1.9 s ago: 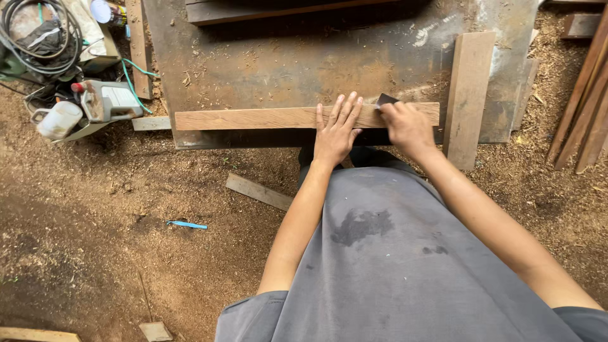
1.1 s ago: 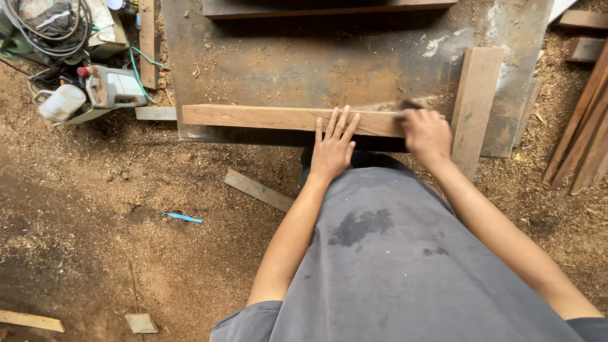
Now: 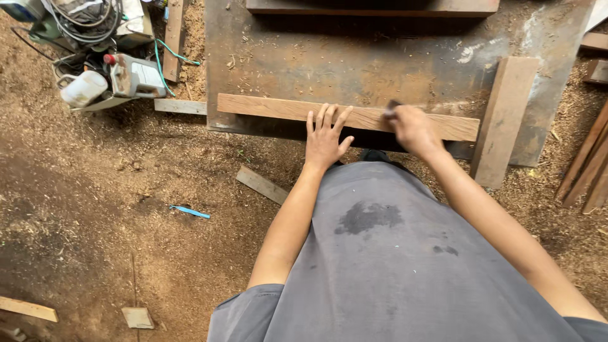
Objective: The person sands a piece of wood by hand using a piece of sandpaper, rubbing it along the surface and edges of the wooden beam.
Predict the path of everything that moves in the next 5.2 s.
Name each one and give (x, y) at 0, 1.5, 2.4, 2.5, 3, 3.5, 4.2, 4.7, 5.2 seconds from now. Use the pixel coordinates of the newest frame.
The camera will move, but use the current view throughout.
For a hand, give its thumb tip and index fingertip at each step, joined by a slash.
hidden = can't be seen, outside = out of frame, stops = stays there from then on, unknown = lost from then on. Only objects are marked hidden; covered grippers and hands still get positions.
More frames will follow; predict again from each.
long tapered wooden beam: (348, 117) (339, 114) (351, 100) (355, 99) (360, 109) (367, 116) (363, 108) (365, 107) (360, 103)
dark sandpaper piece: (392, 107) (326, 102) (335, 81) (332, 80) (297, 88) (264, 103) (262, 94) (284, 88) (291, 87)
left hand: (352, 138)/(350, 108) (311, 144)/(307, 104) (297, 129)/(283, 93) (293, 129)/(280, 92) (270, 122)/(259, 87) (260, 121)/(260, 90) (256, 111)/(253, 85) (258, 112)/(252, 85) (262, 115)/(254, 79)
right hand: (397, 117)/(401, 116) (323, 110)/(326, 108) (326, 89)/(331, 83) (319, 89)/(326, 85) (286, 98)/(292, 94) (265, 117)/(266, 110) (260, 105)/(264, 102) (270, 95)/(275, 94) (284, 99)/(286, 98)

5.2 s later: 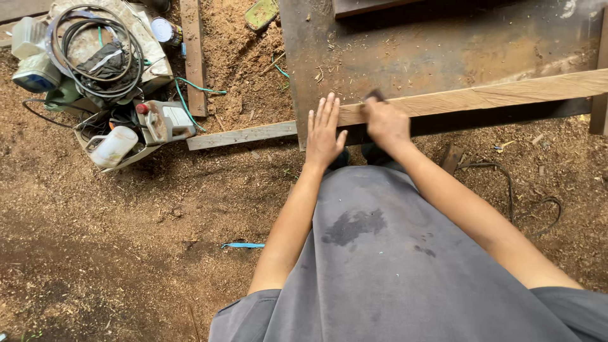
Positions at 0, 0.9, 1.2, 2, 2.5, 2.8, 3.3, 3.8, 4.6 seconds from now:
long tapered wooden beam: (463, 99) (474, 104) (475, 102) (462, 104) (423, 112) (412, 113) (424, 108) (418, 114) (428, 112)
dark sandpaper piece: (374, 98) (389, 102) (438, 98) (454, 101) (455, 100) (469, 97) (529, 89) (542, 95) (528, 93)
left hand: (345, 132)/(336, 98) (354, 146)/(359, 102) (358, 144)/(362, 101) (364, 146)/(371, 105) (385, 144)/(391, 103) (398, 140)/(401, 98) (423, 143)/(431, 97) (431, 140)/(447, 101) (430, 146)/(442, 107)
right hand: (369, 111)/(369, 110) (385, 113)/(384, 113) (424, 96)/(427, 102) (434, 99)/(436, 105) (441, 103)/(444, 105) (462, 105)/(462, 104) (517, 90)/(514, 94) (530, 92)/(525, 100) (514, 92)/(513, 98)

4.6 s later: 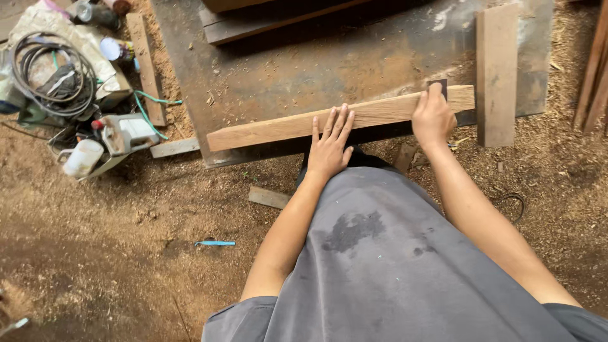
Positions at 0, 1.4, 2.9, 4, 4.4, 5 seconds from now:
long tapered wooden beam: (342, 118) (339, 121) (321, 116) (321, 117) (332, 112) (350, 106)
dark sandpaper piece: (438, 88) (324, 117) (233, 133) (238, 138) (269, 128) (318, 122)
left hand: (351, 150)/(351, 113) (275, 152)/(265, 134) (230, 155)/(213, 137) (234, 153)/(222, 133) (256, 155)/(246, 121) (291, 144)/(284, 106)
right hand: (424, 89)/(427, 94) (329, 134)/(317, 103) (243, 145)/(223, 121) (246, 151)/(229, 126) (275, 142)/(262, 116) (324, 135)/(311, 109)

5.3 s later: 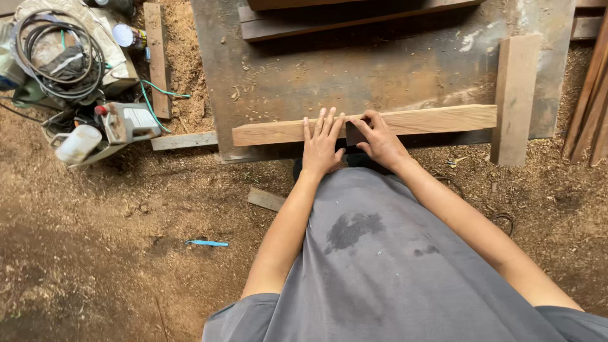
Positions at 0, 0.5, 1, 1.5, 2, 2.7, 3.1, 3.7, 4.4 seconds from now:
long tapered wooden beam: (365, 125) (374, 124) (380, 118) (370, 117) (370, 118) (389, 128) (385, 127) (383, 126) (387, 120)
dark sandpaper piece: (354, 133) (388, 127) (386, 121) (401, 120) (437, 111) (457, 119) (480, 109) (498, 102) (474, 113)
left hand: (341, 151)/(340, 114) (353, 140)/(351, 106) (356, 132)/(351, 99) (353, 129)/(347, 99) (362, 132)/(351, 92) (429, 140)/(433, 106) (426, 142)/(429, 110) (427, 138)/(430, 105) (437, 129)/(430, 96)
right hand: (359, 147)/(353, 119) (394, 142)/(384, 113) (391, 136)/(387, 105) (403, 135)/(403, 104) (437, 127)/(436, 95) (457, 133)/(456, 122) (475, 121)/(474, 115) (492, 105)/(493, 104) (477, 131)/(474, 93)

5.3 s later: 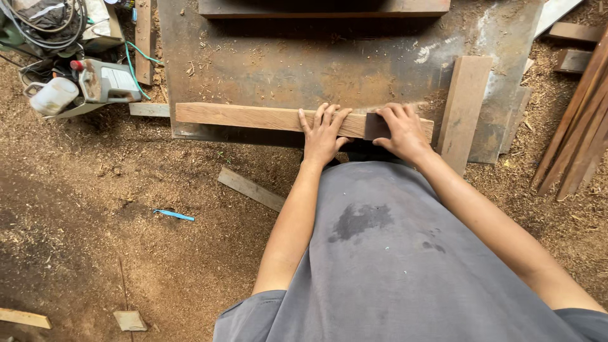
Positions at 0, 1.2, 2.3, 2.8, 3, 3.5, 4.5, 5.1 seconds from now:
long tapered wooden beam: (304, 121) (302, 120) (308, 117) (299, 117) (297, 119) (290, 120) (269, 113) (272, 114)
dark sandpaper piece: (376, 126) (397, 127) (366, 124) (349, 119) (310, 119) (250, 119) (252, 114) (198, 116)
left hand: (347, 142)/(348, 111) (346, 141)/(346, 109) (346, 133)/(341, 113) (304, 133)/(296, 115) (283, 133)/(278, 115) (230, 130)/(222, 109) (208, 164)/(209, 158) (179, 136)/(168, 105)
right hand: (376, 144)/(380, 112) (393, 145)/(404, 111) (368, 141)/(370, 108) (351, 137)/(354, 104) (313, 136)/(311, 104) (255, 134)/(248, 104) (255, 125)/(252, 97) (204, 130)/(196, 103)

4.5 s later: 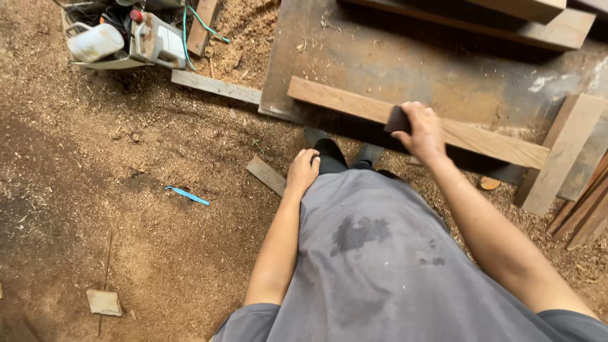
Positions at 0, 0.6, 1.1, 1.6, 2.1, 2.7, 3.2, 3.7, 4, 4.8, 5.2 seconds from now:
long tapered wooden beam: (418, 123) (423, 126) (429, 144) (435, 145) (443, 152) (443, 154) (438, 151) (441, 160) (443, 157) (437, 153) (436, 153)
dark sandpaper piece: (396, 120) (335, 108) (329, 118) (319, 119) (328, 117) (360, 114) (373, 114) (388, 134) (355, 125) (351, 126) (350, 121)
left hand: (317, 158)/(318, 152) (309, 124)/(317, 91) (311, 129)/(318, 93) (311, 124)/(319, 98) (315, 122)/(323, 99) (322, 125)/(328, 98) (325, 125)/(327, 81) (315, 137)/(327, 107) (322, 138)/(333, 100) (318, 134)/(337, 106) (316, 133)/(336, 107)
right hand: (394, 131)/(405, 104) (336, 124)/(340, 95) (329, 130)/(336, 103) (325, 133)/(327, 104) (325, 130)/(339, 103) (357, 124)/(362, 114) (357, 119)/(358, 117) (375, 137)/(379, 127) (345, 142)/(344, 133) (339, 137)/(343, 134) (336, 126)/(341, 124)

